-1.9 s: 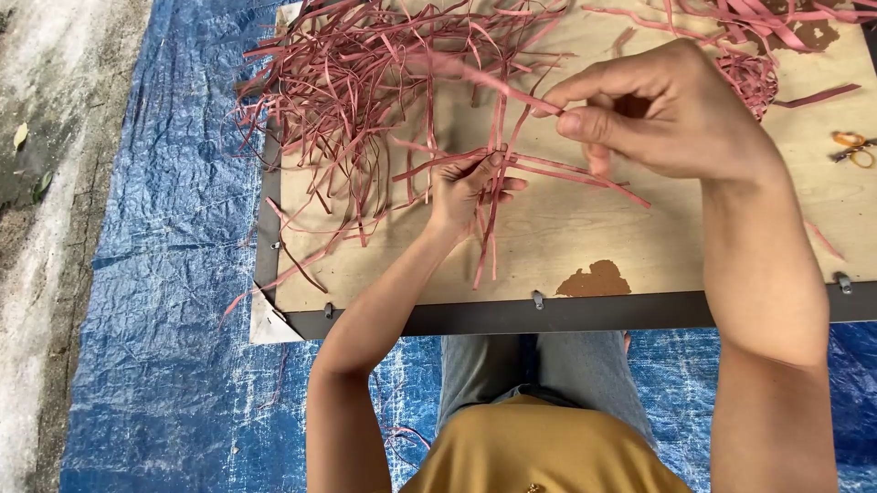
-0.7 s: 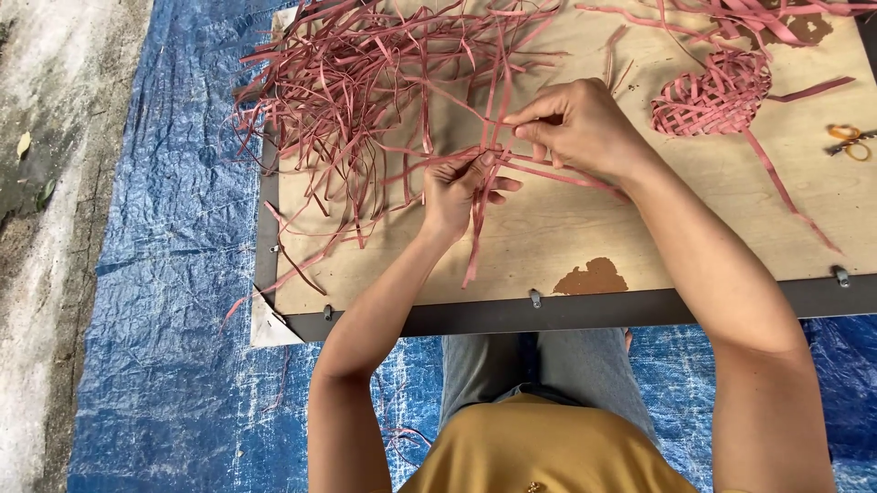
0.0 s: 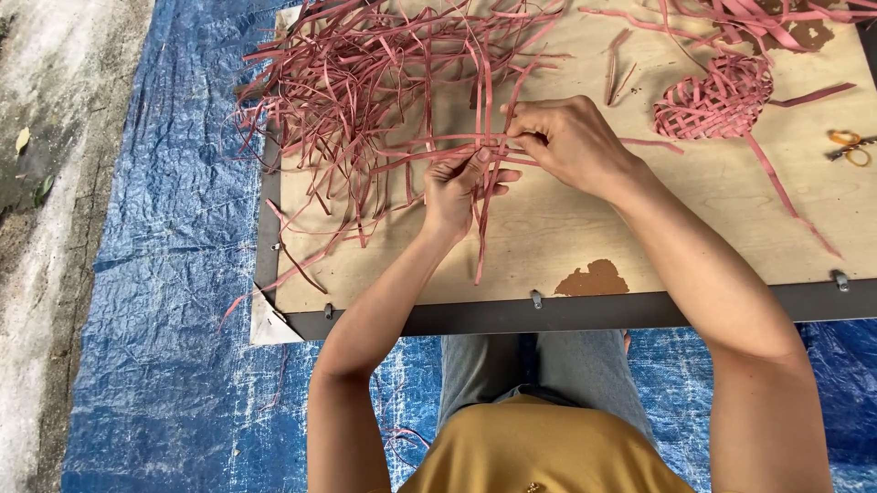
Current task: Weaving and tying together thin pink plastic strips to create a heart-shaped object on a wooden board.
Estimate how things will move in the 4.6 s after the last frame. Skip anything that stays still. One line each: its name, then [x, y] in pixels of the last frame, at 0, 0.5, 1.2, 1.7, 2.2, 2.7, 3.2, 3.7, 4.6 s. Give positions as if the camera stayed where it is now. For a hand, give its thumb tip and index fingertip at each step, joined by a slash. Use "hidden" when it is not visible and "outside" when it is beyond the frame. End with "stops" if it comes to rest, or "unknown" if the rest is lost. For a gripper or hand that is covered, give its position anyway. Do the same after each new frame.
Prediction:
left hand: [487, 151]/[495, 144] [486, 149]/[499, 147] [490, 151]/[499, 148] [487, 150]/[498, 148] [498, 158]/[506, 157] [494, 156]/[506, 160] [486, 151]/[497, 153] [482, 143]/[484, 150] [482, 143]/[490, 147]
right hand: [520, 136]/[510, 138] [516, 139]/[510, 138] [507, 145]/[507, 136] [524, 149]/[503, 139] [507, 150]/[505, 143] [506, 155]/[502, 147] [499, 150]/[506, 142] [502, 164]/[499, 142] [499, 145]/[494, 142]

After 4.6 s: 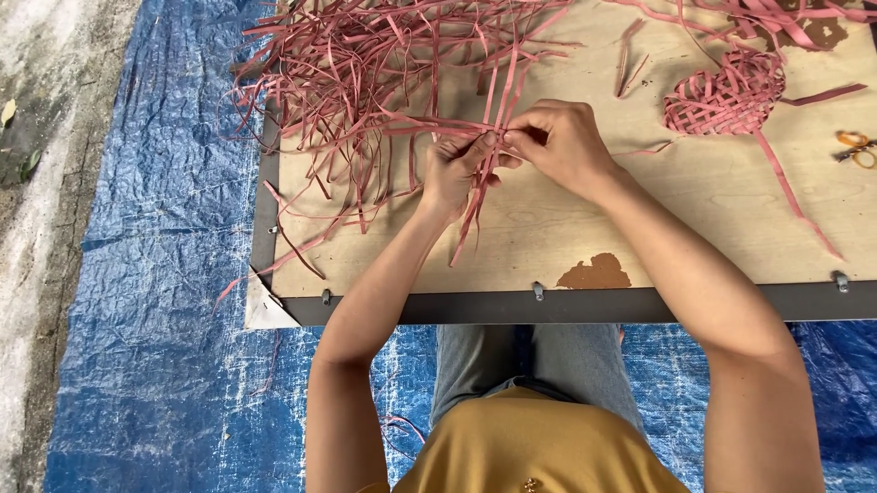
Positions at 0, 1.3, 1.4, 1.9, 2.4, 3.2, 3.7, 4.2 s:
cross-woven bundle of pink strips: [495, 137] [503, 150] [502, 150] [508, 143] [504, 144] [524, 149] [528, 147] [499, 132]
left hand: [494, 130]/[502, 135] [510, 162]/[514, 168] [511, 159]/[517, 159] [508, 147]/[515, 151] [502, 144]/[507, 141] [518, 162]/[525, 167] [524, 154]/[534, 161] [501, 133]/[509, 133]
right hand: [511, 133]/[506, 129] [501, 144]/[501, 125] [504, 143]/[501, 129] [534, 113]/[529, 107] [531, 145]/[524, 143] [376, 96]/[383, 94] [333, 61]/[335, 70] unknown

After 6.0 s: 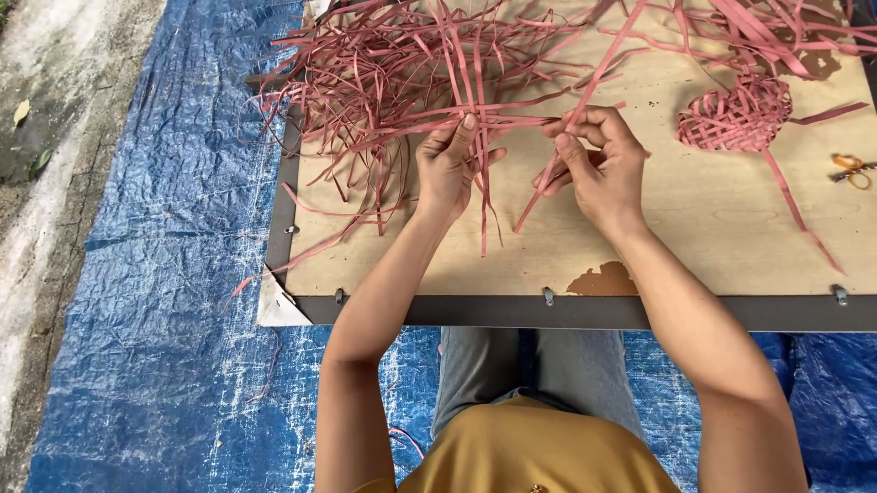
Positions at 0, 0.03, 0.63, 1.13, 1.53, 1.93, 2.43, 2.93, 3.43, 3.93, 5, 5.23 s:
cross-woven bundle of pink strips: [473, 118] [470, 123] [477, 122] [482, 126] [484, 130] [486, 132] [503, 138] [510, 140] stops
long pink plastic strip: [581, 107] [581, 107] [563, 108] [548, 112] [587, 121] [568, 125] [529, 149] [524, 143] [528, 142] stops
left hand: [468, 122]/[474, 121] [466, 124]/[472, 122] [469, 126]/[472, 127] [472, 130]/[476, 133] [482, 130]/[482, 134] [483, 129]/[487, 132] [501, 139]/[504, 140] [505, 143]/[507, 149] [509, 143]/[515, 146] [510, 150]/[514, 157] [520, 136]/[517, 156] [518, 139]/[520, 147]
right hand: [568, 133]/[570, 123] [568, 133]/[569, 123] [544, 152]/[547, 140] [537, 156]/[539, 149] [560, 138]/[566, 129] [540, 147]/[543, 129] [522, 160]/[530, 138] [519, 165]/[526, 142] [533, 150]/[534, 141] [533, 146]/[538, 141] [529, 157]/[541, 138] [528, 160]/[539, 137]

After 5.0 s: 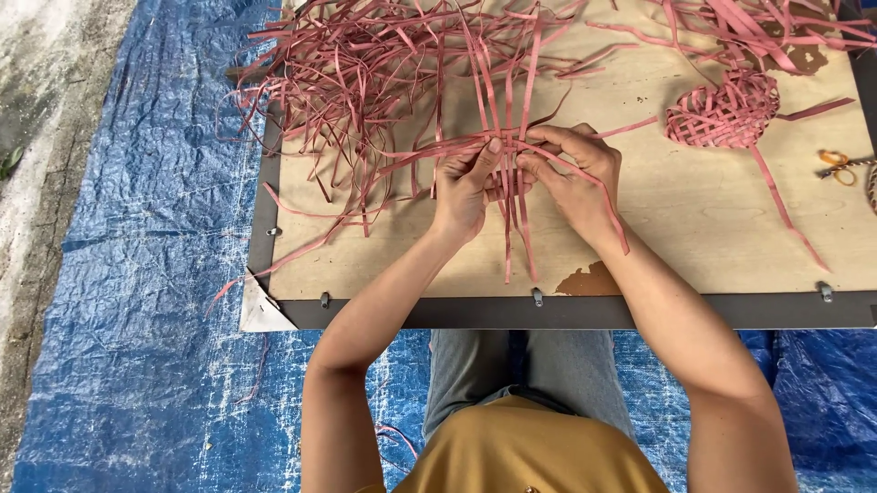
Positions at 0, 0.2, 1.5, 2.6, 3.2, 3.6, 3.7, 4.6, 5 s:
cross-woven bundle of pink strips: [503, 141] [502, 139] [496, 141] [520, 232] [526, 229] [521, 223] [518, 223] [518, 217] [520, 214]
left hand: [508, 131]/[505, 152] [506, 134]/[508, 142] [491, 140]/[494, 146] [524, 236]/[529, 232] [528, 227]/[534, 224] [519, 218]/[509, 209] [517, 223]/[497, 205] [513, 235]/[497, 223] [518, 230]/[510, 217]
right hand: [518, 152]/[530, 132] [517, 155]/[528, 131] [609, 172]/[604, 137] [551, 263]/[528, 242] [541, 268]/[543, 236] [530, 243]/[529, 232] [529, 240]/[528, 231] [532, 231]/[536, 225] [532, 230]/[533, 223]

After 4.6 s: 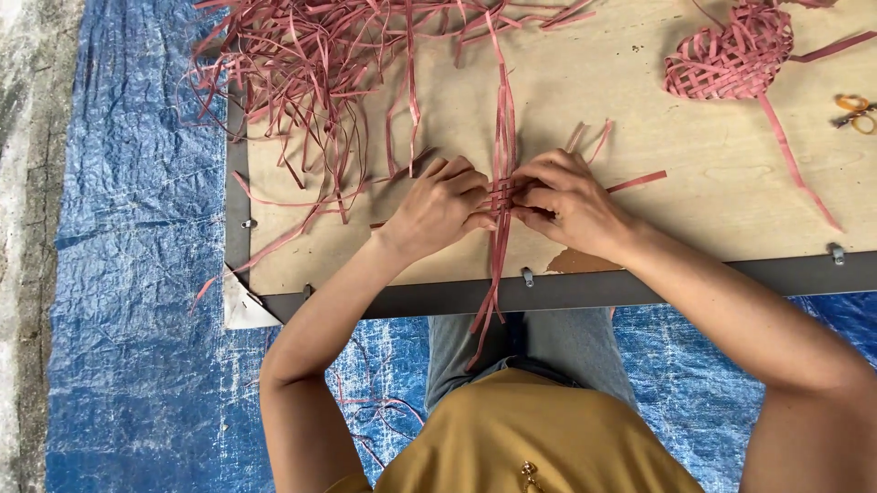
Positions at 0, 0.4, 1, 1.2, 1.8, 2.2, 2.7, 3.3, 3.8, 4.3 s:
left hand: [497, 216]/[479, 205] [501, 212]/[493, 198] [507, 211]/[496, 194] [506, 205]/[498, 196] [498, 199]/[498, 196] [501, 198]/[495, 200] [496, 196]/[493, 197] [499, 198]/[497, 197] [502, 200]/[493, 198] [493, 204]/[490, 199]
right hand: [518, 210]/[522, 203] [518, 209]/[519, 202] [527, 206]/[535, 202] [524, 203]/[531, 202] [525, 202]/[528, 201] [521, 201]/[527, 203] [523, 203]/[524, 197] [522, 202]/[523, 200] [516, 209]/[508, 180] [512, 216]/[504, 172]

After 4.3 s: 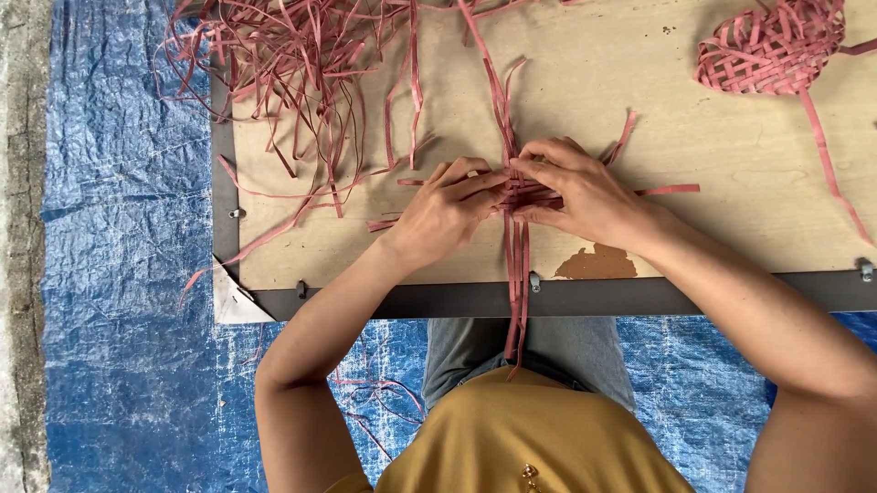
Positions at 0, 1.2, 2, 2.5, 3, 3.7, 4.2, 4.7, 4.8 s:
right hand: [519, 218]/[512, 170] [514, 221]/[503, 161] [519, 222]/[510, 175] [515, 216]/[514, 176] [537, 218]/[520, 180] [524, 213]/[518, 186] [521, 213]/[512, 177] [511, 215]/[514, 186] [516, 215]/[518, 189]

